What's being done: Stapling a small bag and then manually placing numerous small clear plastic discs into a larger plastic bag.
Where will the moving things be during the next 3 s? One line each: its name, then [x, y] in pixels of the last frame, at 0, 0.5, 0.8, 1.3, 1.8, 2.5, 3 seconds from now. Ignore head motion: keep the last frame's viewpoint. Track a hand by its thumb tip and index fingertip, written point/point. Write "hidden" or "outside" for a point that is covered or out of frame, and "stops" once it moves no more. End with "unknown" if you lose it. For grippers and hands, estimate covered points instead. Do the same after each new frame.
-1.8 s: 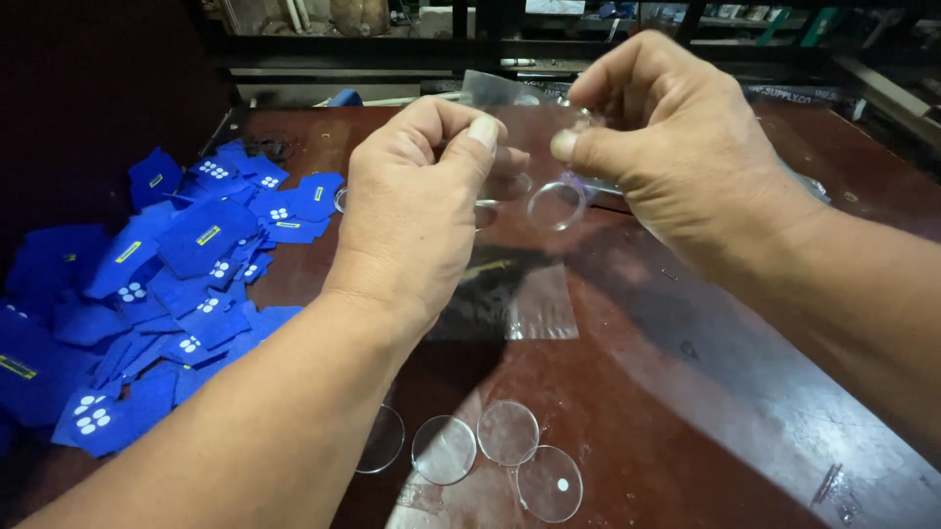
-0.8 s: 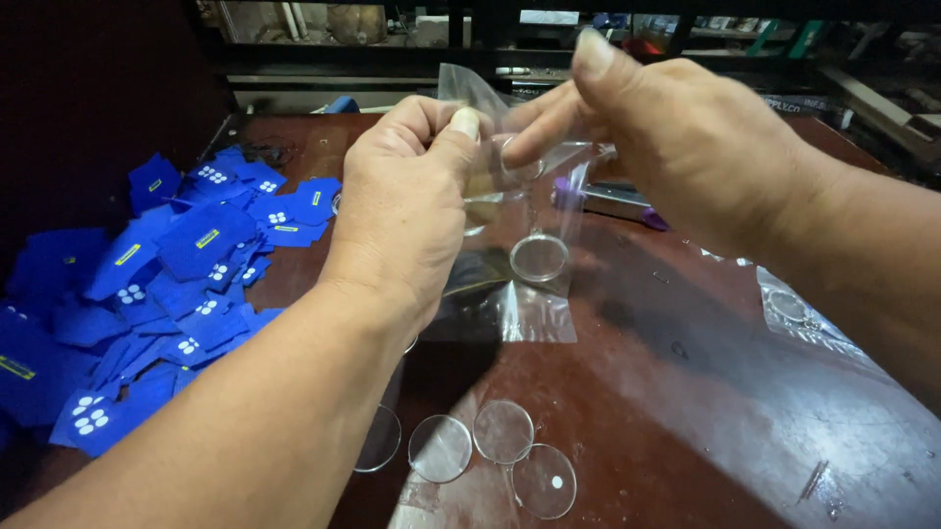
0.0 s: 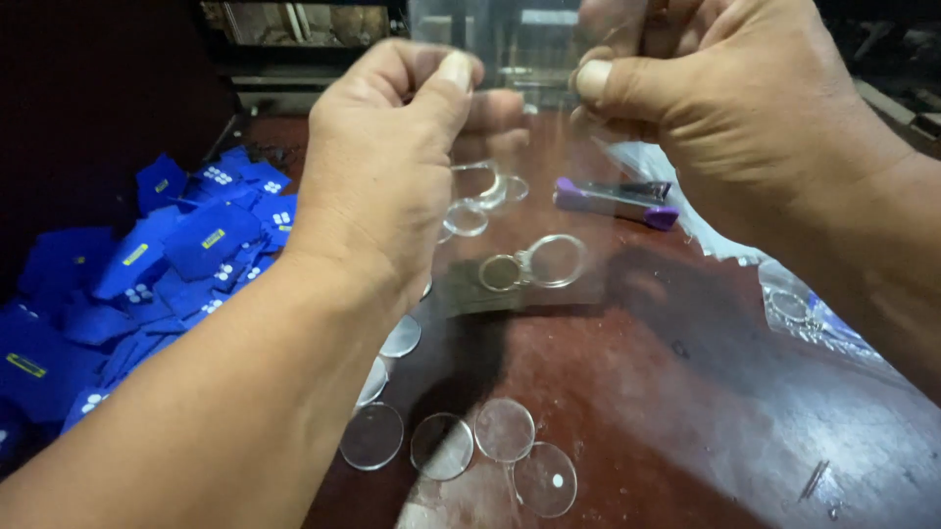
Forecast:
clear plastic bag: [522, 154] [533, 212] [541, 235] [532, 252] [533, 259] [537, 254] [542, 257]
round clear keychain with metal ring: [538, 264] [542, 289] [553, 296] [540, 314] stops
clear plastic disc: hidden hidden hidden [402, 280] [399, 281] [429, 175] [406, 111]
left hand: [464, 49]/[464, 70] [501, 194]/[510, 192] [484, 191]/[493, 197] [356, 248]/[363, 242] [406, 283]/[384, 282] [419, 180]/[402, 185] [394, 114]/[396, 125]
right hand: [569, 64]/[588, 34] [570, 168]/[578, 163] [571, 174]/[585, 175] [568, 200]/[572, 197] [564, 212]/[570, 206] [570, 212]/[567, 201] [563, 217]/[565, 216]

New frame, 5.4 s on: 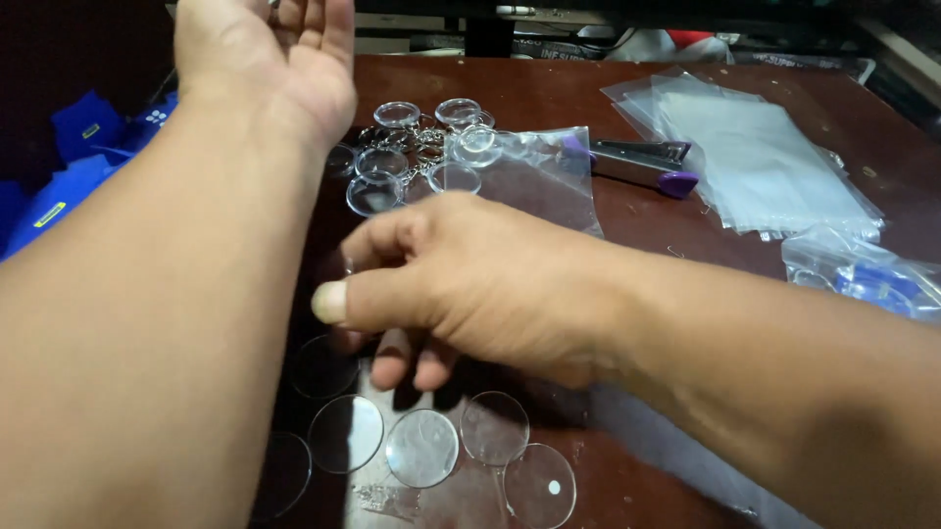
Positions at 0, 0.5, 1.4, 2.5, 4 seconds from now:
clear plastic bag: [537, 198] [537, 198] [537, 198] [563, 257] [551, 239]
group of clear plastic discs: [390, 429] [273, 443] [310, 255] stops
left hand: outside outside outside [536, 187]/[526, 205] [499, 157]/[498, 171]
right hand: [312, 305]/[317, 304] [275, 460]/[246, 391] [256, 220]/[255, 213] [552, 212]/[545, 173] [632, 141]/[630, 158]

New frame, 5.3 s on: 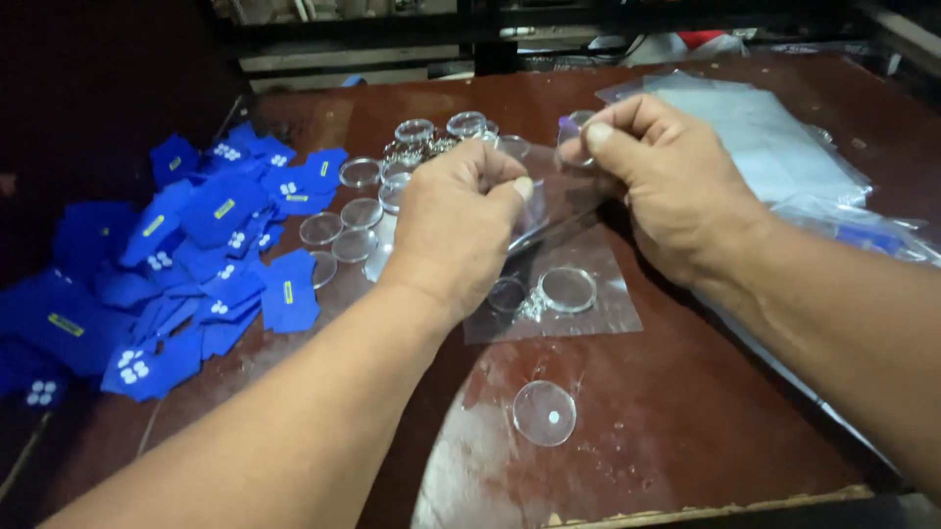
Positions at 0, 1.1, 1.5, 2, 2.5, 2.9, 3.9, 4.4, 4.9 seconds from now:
clear plastic bag: [556, 240] [546, 245] [547, 248] [545, 242] [544, 246] [542, 240] [542, 245] [541, 242] [534, 223]
clear plastic disc: [579, 138] [556, 169] [552, 160] [553, 103] [530, 136] [532, 129] [532, 152] [554, 116] [542, 99]
left hand: [519, 187]/[520, 195] [506, 175]/[511, 195] [508, 187]/[508, 194] [491, 175]/[493, 172] [499, 173]/[504, 178] [496, 169]/[503, 168] [493, 169]/[498, 172] [491, 165]/[492, 168] [491, 135]/[497, 150]
right hand: [584, 127]/[582, 135] [566, 157]/[572, 163] [563, 164]/[569, 155] [558, 109]/[572, 101] [541, 142]/[551, 137] [545, 134]/[551, 131] [545, 151]/[549, 153] [567, 116]/[574, 115] [554, 96]/[564, 102]

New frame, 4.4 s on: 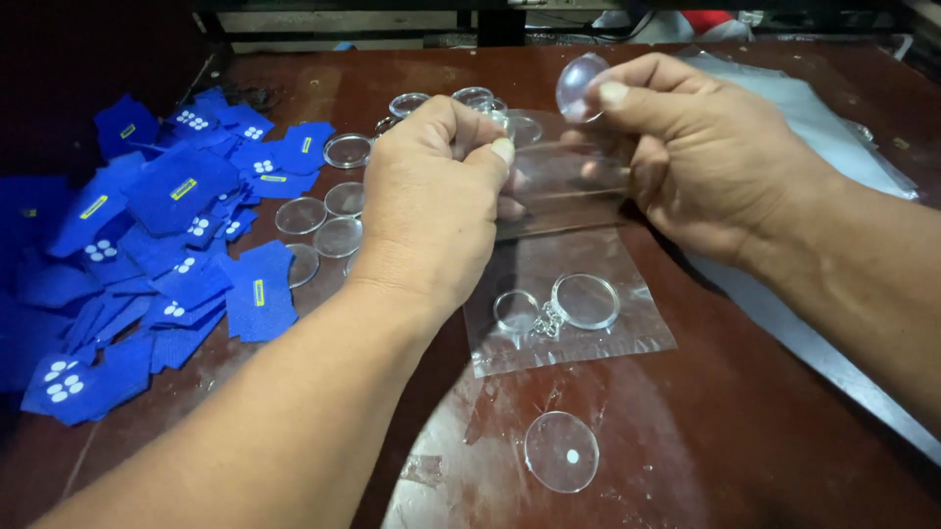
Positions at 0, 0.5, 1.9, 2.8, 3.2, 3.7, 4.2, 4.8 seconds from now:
clear plastic bag: [563, 240] [557, 220] [540, 209] [537, 213] [542, 217] [546, 220] stops
round clear keychain with metal ring: [568, 304] [566, 289] [553, 280] [542, 266] stops
clear plastic disc: [582, 88] [573, 66] [577, 237] [612, 266] [648, 157] [566, 44] [560, 54] [539, 103]
left hand: [504, 144]/[507, 148] [509, 108]/[516, 126] [483, 121]/[488, 126] [484, 121]/[488, 125] [485, 128]/[497, 122] [492, 128]/[499, 130] [501, 126]/[498, 141] [500, 126]/[499, 143]
right hand: [597, 90]/[607, 89] [588, 63]/[600, 71] [581, 254]/[564, 221] [590, 258]/[621, 242] [649, 151]/[670, 148] [575, 43]/[580, 68] [560, 54]/[581, 71] [547, 99]/[562, 110]

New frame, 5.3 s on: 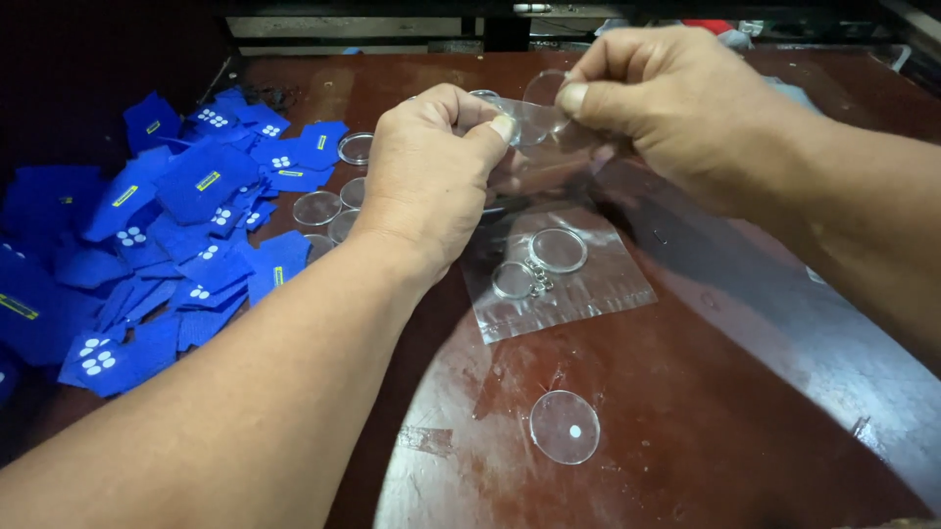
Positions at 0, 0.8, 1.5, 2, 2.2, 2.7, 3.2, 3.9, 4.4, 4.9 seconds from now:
clear plastic disc: [550, 101] [556, 70] [549, 103] [547, 108] [546, 123] [544, 139] [576, 151] stops
right hand: [559, 94]/[570, 108] [564, 67]/[573, 86] [559, 96]/[566, 112] [556, 104]/[561, 116] [558, 116]/[559, 127] [560, 134]/[563, 139] [588, 148]/[592, 154] [586, 146]/[586, 157] [591, 141]/[597, 146] [590, 139]/[595, 147]

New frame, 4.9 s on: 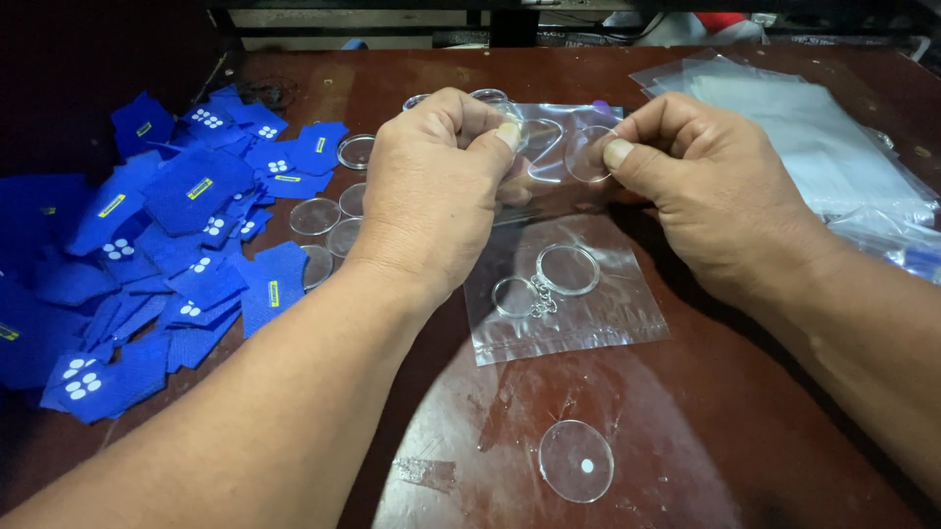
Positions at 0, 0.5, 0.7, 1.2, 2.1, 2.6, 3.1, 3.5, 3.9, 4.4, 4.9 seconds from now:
clear plastic disc: [593, 154] [594, 152] [592, 153] [595, 152] [550, 108] [541, 106] [554, 104] [549, 81] [556, 79] [552, 111] [571, 69]
right hand: [603, 148]/[608, 156] [604, 148]/[611, 155] [603, 148]/[610, 155] [606, 148]/[611, 154] [565, 95]/[574, 106] [551, 96]/[559, 107] [564, 93]/[571, 103] [560, 71]/[570, 87] [567, 72]/[577, 84] [565, 105]/[571, 114] [582, 68]/[590, 80]

